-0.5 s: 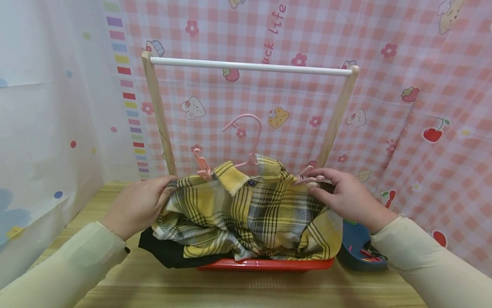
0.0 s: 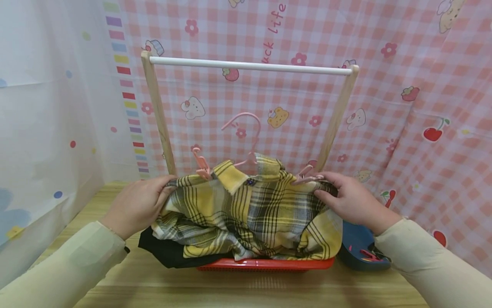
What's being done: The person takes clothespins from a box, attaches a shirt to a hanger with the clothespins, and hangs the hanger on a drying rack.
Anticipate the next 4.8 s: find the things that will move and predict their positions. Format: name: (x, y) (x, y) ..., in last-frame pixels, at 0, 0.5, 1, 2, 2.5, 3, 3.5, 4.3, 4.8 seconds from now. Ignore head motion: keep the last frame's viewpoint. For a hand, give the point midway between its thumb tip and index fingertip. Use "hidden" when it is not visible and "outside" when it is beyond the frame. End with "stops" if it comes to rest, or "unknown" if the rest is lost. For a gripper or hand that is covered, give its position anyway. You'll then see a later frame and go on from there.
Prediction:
pink plastic hanger: (253, 149) (253, 149) (253, 148) (253, 149) (253, 149) (252, 148) (252, 148) (258, 146) (269, 141)
pale pink clothespin: (306, 176) (306, 176) (305, 176) (304, 177) (304, 177) (304, 177) (305, 177) (309, 175) (319, 172)
salmon pink clothespin: (202, 163) (202, 163) (201, 163) (202, 164) (202, 163) (202, 163) (202, 163) (209, 159) (221, 152)
right hand: (307, 185) (309, 187) (308, 187) (307, 186) (306, 186) (306, 186) (305, 188) (311, 189) (320, 188)

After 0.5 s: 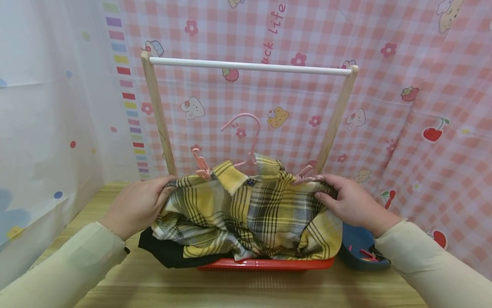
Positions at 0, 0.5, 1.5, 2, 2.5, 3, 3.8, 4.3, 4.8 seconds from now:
yellow plaid shirt: (252, 214) (252, 214) (252, 213) (252, 213) (251, 214) (251, 213) (251, 210) (253, 208) (260, 204)
pink plastic hanger: (253, 149) (253, 149) (253, 149) (253, 149) (252, 148) (252, 148) (257, 146) (269, 141) (286, 134)
pale pink clothespin: (306, 176) (305, 176) (304, 177) (304, 177) (304, 177) (305, 177) (309, 175) (319, 172) (335, 167)
salmon pink clothespin: (201, 163) (201, 163) (202, 164) (202, 164) (202, 163) (202, 163) (209, 159) (221, 152) (237, 143)
right hand: (309, 187) (308, 187) (307, 187) (306, 186) (305, 186) (305, 188) (311, 190) (320, 188) (333, 186)

